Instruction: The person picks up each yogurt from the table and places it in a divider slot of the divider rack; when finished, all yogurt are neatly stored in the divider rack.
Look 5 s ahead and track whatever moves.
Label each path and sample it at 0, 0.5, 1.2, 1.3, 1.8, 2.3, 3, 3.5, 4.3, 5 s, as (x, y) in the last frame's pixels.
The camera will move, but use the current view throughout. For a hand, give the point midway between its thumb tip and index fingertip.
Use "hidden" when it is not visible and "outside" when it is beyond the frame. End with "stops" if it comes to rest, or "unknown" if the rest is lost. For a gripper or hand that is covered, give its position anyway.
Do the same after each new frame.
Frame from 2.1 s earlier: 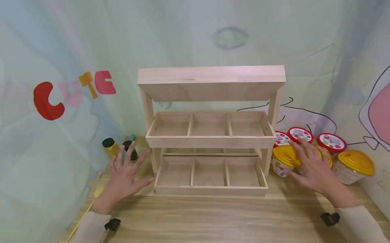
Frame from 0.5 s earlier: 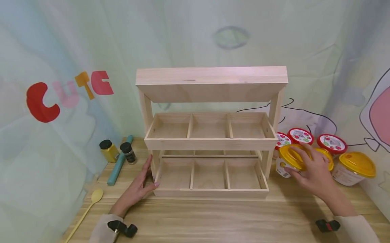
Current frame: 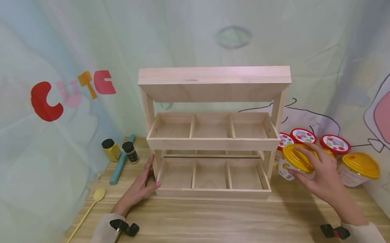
yellow-lidded yogurt cup: (294, 163) (288, 169) (268, 173) (267, 173) (257, 174) (242, 174) (223, 173) (214, 172) (195, 170) (184, 168)
right hand: (283, 162) (276, 168) (258, 169) (257, 169) (246, 171) (233, 170) (214, 169) (204, 168) (185, 167) (175, 165)

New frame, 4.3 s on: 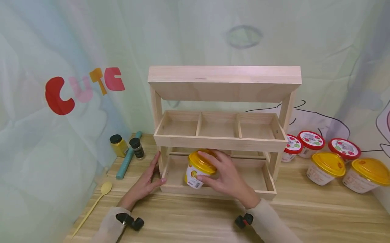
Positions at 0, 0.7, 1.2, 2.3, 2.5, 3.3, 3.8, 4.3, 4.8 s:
yellow-lidded yogurt cup: (200, 169) (189, 166) (183, 167) stops
right hand: (191, 165) (180, 163) (173, 168) (193, 172) (202, 174) (241, 174) (252, 173) (269, 169) (288, 165)

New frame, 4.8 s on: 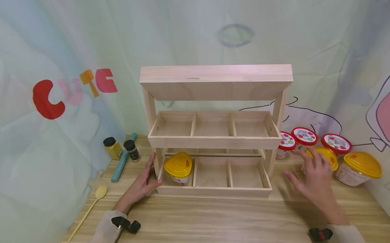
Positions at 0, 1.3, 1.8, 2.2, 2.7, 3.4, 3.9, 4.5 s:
yellow-lidded yogurt cup: (319, 163) (317, 162) (319, 159) (313, 161) (301, 165) (284, 168) (268, 171) (250, 171)
right hand: (282, 162) (299, 156) (301, 153) (298, 158) (285, 162) (271, 167) (257, 170) (243, 169)

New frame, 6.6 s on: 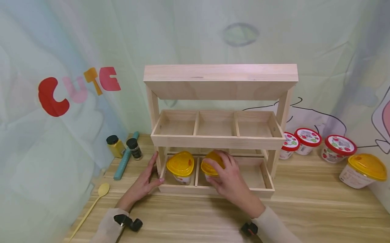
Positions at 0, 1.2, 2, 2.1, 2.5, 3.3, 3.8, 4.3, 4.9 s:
yellow-lidded yogurt cup: (363, 171) (363, 171) (363, 171) (363, 171) (363, 171) (362, 170) (360, 169) (359, 169) (349, 162)
right hand: (198, 168) (255, 172) (302, 162) (308, 163) (333, 162) (345, 160) (341, 163) (341, 162) (331, 153)

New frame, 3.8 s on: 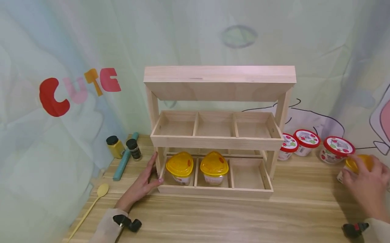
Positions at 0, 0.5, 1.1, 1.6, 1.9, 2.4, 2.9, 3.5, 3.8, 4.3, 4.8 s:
yellow-lidded yogurt cup: (358, 170) (357, 170) (347, 162) (333, 163) (320, 166) (295, 169) (276, 171) (265, 171) (259, 170) (251, 167) (252, 168)
right hand: (339, 164) (340, 163) (329, 154) (314, 158) (301, 163) (277, 168) (259, 172) (249, 171) (243, 170) (232, 170) (232, 168)

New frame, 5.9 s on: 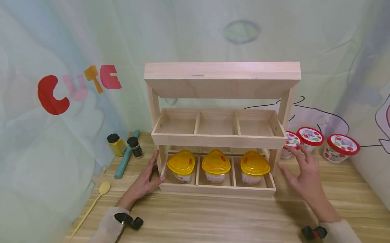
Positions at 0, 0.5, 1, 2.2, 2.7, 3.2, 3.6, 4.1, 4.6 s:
red-lidded yogurt cup: (291, 144) (291, 144) (291, 144) (289, 144) (289, 144) (288, 144) (295, 136) (308, 124) (312, 118)
right hand: (274, 157) (275, 153) (279, 149) (275, 141) (275, 142) (276, 142) (279, 134) (295, 122) (301, 119)

